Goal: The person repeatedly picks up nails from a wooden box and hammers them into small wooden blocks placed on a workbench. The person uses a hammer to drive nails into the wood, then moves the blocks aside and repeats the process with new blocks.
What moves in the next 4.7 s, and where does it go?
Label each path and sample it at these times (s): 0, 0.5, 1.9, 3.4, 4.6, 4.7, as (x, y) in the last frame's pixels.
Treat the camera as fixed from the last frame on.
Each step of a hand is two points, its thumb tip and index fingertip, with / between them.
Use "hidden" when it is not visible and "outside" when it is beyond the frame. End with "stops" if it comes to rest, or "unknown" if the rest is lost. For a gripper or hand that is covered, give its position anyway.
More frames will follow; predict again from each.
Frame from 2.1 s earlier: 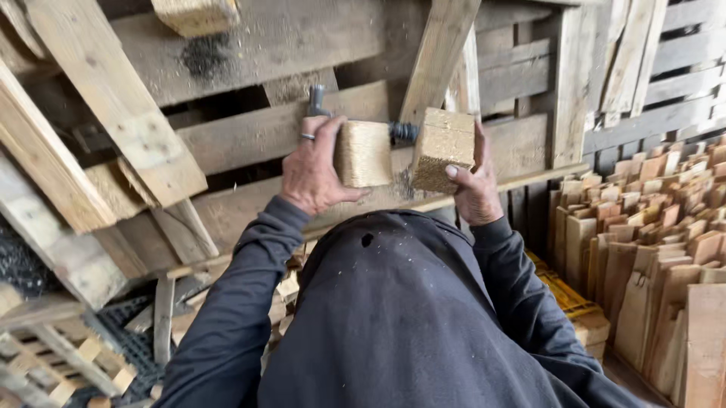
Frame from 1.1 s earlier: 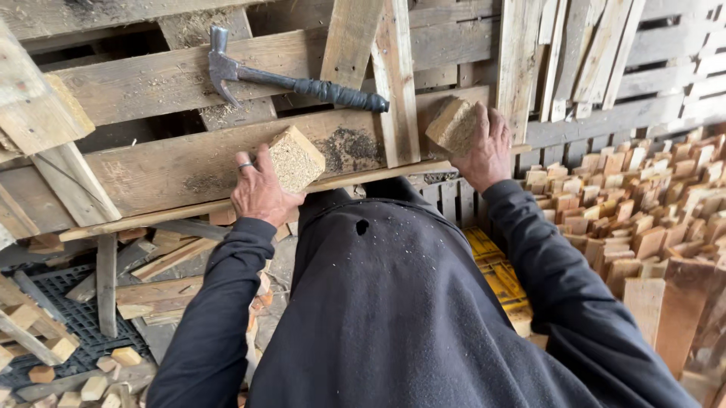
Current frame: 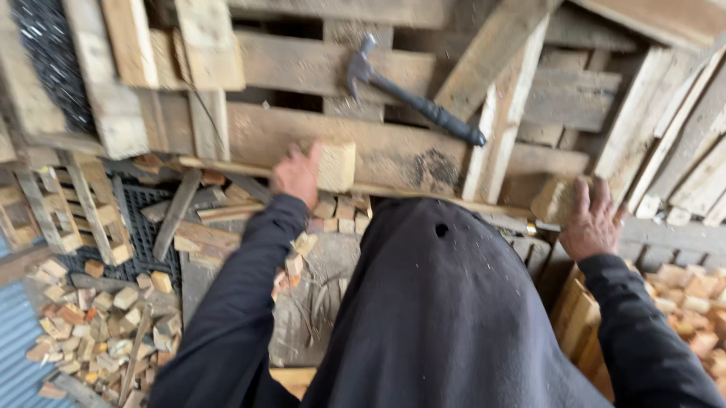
pale chipboard block: outside outside (439, 187) (438, 203) (454, 195) (454, 195)
long weathered wooden plank: (495, 54) (495, 54) (495, 54) (495, 54) outside (615, 29)
left hand: (306, 170)/(318, 138) outside (390, 191)/(434, 150) (408, 169)/(457, 192) outside (531, 51)/(520, 48)
right hand: (569, 228)/(583, 180) (545, 217)/(597, 181) (532, 218)/(567, 188) (525, 221)/(540, 201) (521, 201)/(567, 193) (521, 196)/(568, 188)

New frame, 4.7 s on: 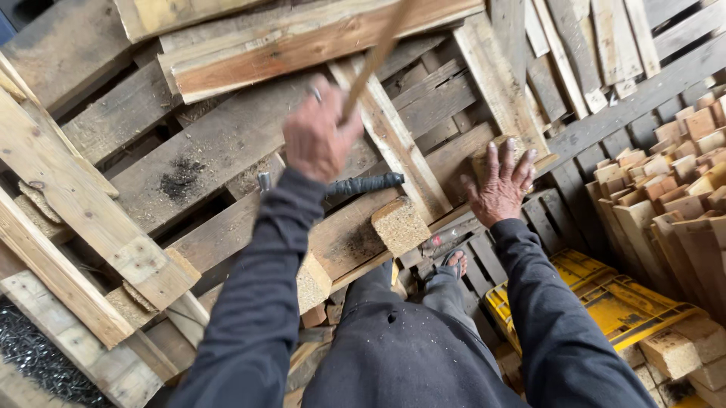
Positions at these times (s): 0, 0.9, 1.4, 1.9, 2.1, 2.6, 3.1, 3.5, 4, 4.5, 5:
long weathered wooden plank: (380, 51) (408, 231) (405, 234) (419, 231) stops
claw hammer with black wrapped grip: (329, 188) (329, 188) (329, 188) (329, 188) (329, 188) (329, 188) (329, 188) (329, 188) (329, 188) (322, 181) (488, 203)
bunch of steel nails: hidden hidden hidden hidden hidden hidden hidden hidden (396, 223) (350, 236) (429, 233)
left hand: (353, 98)/(343, 102) (368, 284)/(356, 266) (470, 211)/(446, 163) (470, 215)/(471, 161) (477, 216)/(467, 164) (475, 215)/(468, 172) (478, 215)/(471, 173) (504, 207)/(472, 167) (377, 206)/(389, 196) (334, 218)/(343, 209) (419, 214)/(420, 215)
right hand: (462, 179)/(490, 145) (524, 157)/(525, 141) (459, 203)/(514, 166) (462, 210)/(510, 174) (461, 211)/(508, 176) (463, 213)/(508, 177) (463, 215)/(506, 178) (468, 218)/(518, 176) (460, 202)/(459, 187) (355, 187)/(354, 166) (483, 253)/(496, 249)

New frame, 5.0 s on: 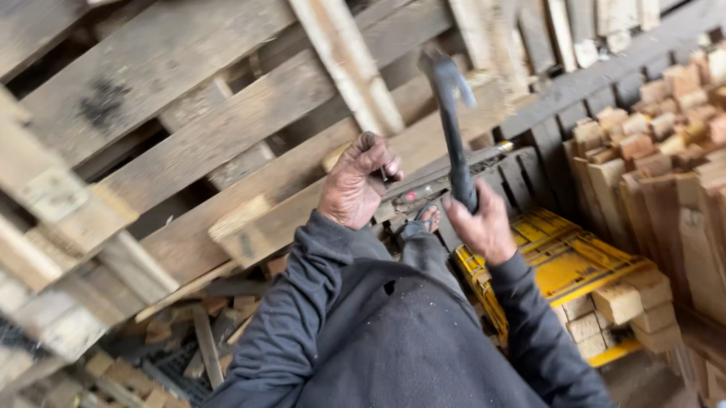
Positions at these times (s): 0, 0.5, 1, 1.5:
claw hammer with black wrapped grip: (454, 142) (523, 186) (514, 176) (560, 171)
bunch of steel nails: (383, 171) (465, 104) (451, 102) hidden
left hand: (373, 148)/(375, 150) (470, 109)/(471, 103) (480, 114)/(479, 106) (485, 111)/(490, 98)
right hand: (445, 200)/(460, 195) (496, 230)/(493, 235) (497, 221)/(490, 228) (536, 226)/(521, 226)

